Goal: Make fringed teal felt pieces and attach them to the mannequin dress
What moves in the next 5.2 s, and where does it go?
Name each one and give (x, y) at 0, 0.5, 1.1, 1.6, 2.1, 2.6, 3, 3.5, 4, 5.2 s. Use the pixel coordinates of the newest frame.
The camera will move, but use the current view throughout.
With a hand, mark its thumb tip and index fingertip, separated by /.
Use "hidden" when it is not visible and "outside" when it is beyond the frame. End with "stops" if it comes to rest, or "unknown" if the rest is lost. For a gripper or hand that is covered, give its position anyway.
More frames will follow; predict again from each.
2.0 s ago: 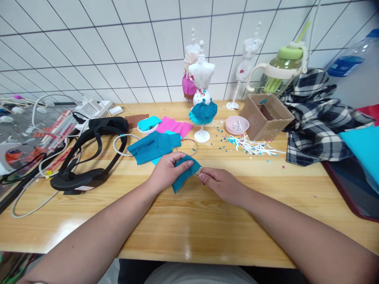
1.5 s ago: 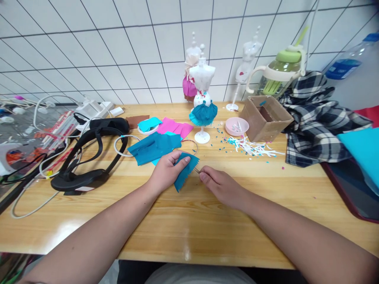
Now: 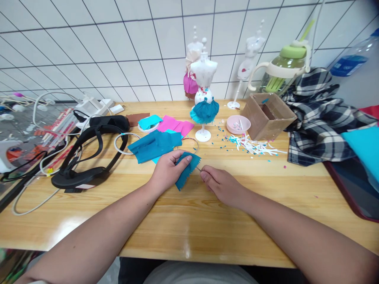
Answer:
fringed teal felt piece: (188, 170) (193, 174) (194, 159) (191, 156) (191, 156) (191, 157) (189, 163) (188, 162) (190, 165) (191, 166)
black thread snips: (199, 170) (211, 166) (221, 165) (201, 166) (199, 171) (198, 176) (198, 177) (197, 178) (199, 173) (198, 177)
left hand: (193, 157)/(194, 157) (199, 163)/(200, 162) (197, 160)/(199, 160) (194, 157)/(195, 158) (193, 156)/(193, 155) (193, 158)/(193, 158) (194, 158)/(193, 160) (193, 157)/(194, 158) (196, 161)/(194, 163) (198, 165)/(195, 167)
right hand: (201, 173)/(206, 183) (198, 172)/(201, 175) (217, 153)/(210, 161) (204, 164)/(203, 179) (201, 170)/(200, 184) (197, 176)/(200, 189) (196, 177)/(202, 189) (196, 177)/(203, 191) (197, 175)/(198, 189) (196, 178)/(202, 192)

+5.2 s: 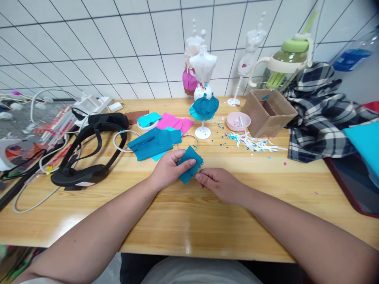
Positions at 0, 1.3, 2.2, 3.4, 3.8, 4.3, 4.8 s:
fringed teal felt piece: (190, 163) (174, 147) (183, 151) (194, 159) (193, 160) (199, 163) (199, 166)
black thread snips: (197, 174) (210, 186) (219, 167) (222, 155) (222, 153) (219, 151) (219, 151)
left hand: (197, 162)/(195, 164) (177, 142)/(178, 144) (186, 153)/(183, 143) (197, 166)/(200, 151) (198, 166)/(199, 148) (181, 166)/(196, 166) (192, 178)/(202, 176)
right hand: (195, 175)/(202, 189) (195, 169)/(197, 187) (214, 146)/(202, 155) (208, 158)/(205, 160) (213, 156)/(212, 150) (224, 153)/(218, 146) (226, 167)/(216, 161)

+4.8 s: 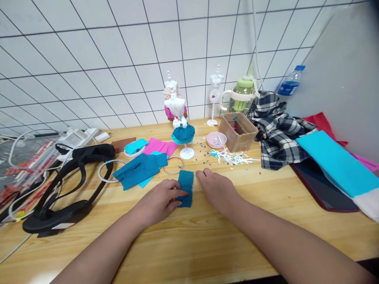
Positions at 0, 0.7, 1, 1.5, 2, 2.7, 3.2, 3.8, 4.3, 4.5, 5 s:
fringed teal felt piece: (185, 188) (186, 181) (184, 180) (183, 178) (188, 178) (184, 179) (186, 180) (187, 182) (187, 185) (187, 188) (188, 189)
left hand: (180, 201)/(190, 197) (185, 198)/(185, 197) (186, 199)/(189, 201) (185, 198)/(188, 198) (185, 195)/(186, 198) stops
right hand: (211, 185)/(201, 180) (192, 196)/(190, 195) (192, 195)/(192, 196) (193, 193)/(192, 195) (193, 191)/(193, 194) stops

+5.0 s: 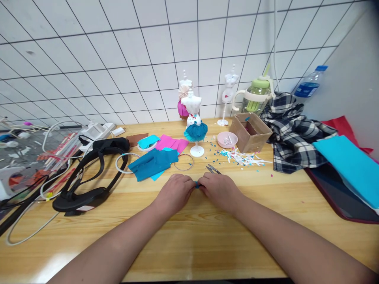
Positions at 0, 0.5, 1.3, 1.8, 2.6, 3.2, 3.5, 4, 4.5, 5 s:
fringed teal felt piece: (197, 185) (197, 185) (197, 174) (194, 175) (193, 189) (193, 181) (191, 177) stops
left hand: (195, 187)/(196, 189) (195, 186)/(194, 187) (196, 179)/(193, 166) (196, 178)/(198, 175) (196, 183)/(201, 181) (192, 180)/(195, 180) (190, 178)/(192, 177) stops
right hand: (201, 186)/(202, 187) (202, 184)/(203, 188) (201, 176)/(199, 176) (195, 176)/(194, 178) (198, 181)/(197, 182) (197, 179)/(199, 180) (230, 157)/(229, 157) (224, 164)/(224, 165) stops

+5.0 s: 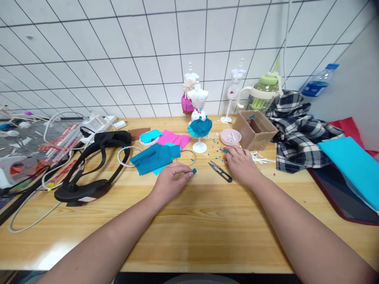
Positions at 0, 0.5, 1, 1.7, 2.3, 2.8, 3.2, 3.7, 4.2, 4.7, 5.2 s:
fringed teal felt piece: (194, 171) (193, 169) (196, 172) (198, 174) (200, 178) (194, 171) (201, 187) (186, 182) (199, 182) (192, 188) (199, 180)
left hand: (193, 174)/(193, 174) (193, 172)/(193, 172) (196, 175)/(197, 176) (196, 177)/(198, 177) (198, 180)/(200, 181) (193, 173)/(194, 173) (195, 188)/(200, 189) (195, 182)/(197, 185) (200, 184)/(200, 188) (199, 177)/(201, 184) (201, 182)/(199, 191)
right hand: (227, 159)/(225, 160) (226, 155)/(225, 157) (197, 176)/(203, 180) (196, 182)/(202, 186) (196, 180)/(205, 185) (198, 179)/(200, 174) (200, 185)/(201, 187) (200, 185)/(199, 186) (200, 180)/(201, 182) (197, 183)/(199, 182) (200, 183)/(198, 178)

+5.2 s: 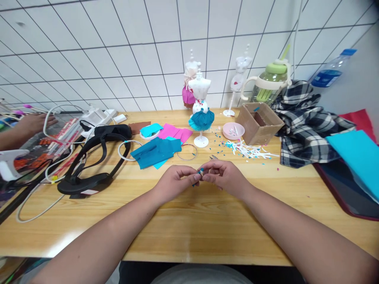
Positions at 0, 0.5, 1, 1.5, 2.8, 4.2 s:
black thread snips: (214, 158) (214, 158) (214, 158) (214, 158) (214, 158) (220, 164)
left hand: (202, 176)/(200, 185) (203, 178)/(201, 186) (198, 169)/(199, 173) (198, 169)/(196, 179) (194, 163)/(194, 167) (194, 166)/(192, 163)
right hand: (201, 177)/(199, 172) (201, 174)/(199, 174) (201, 172)/(198, 158) (201, 172)/(203, 170) (201, 172)/(201, 172) (223, 165)/(223, 165)

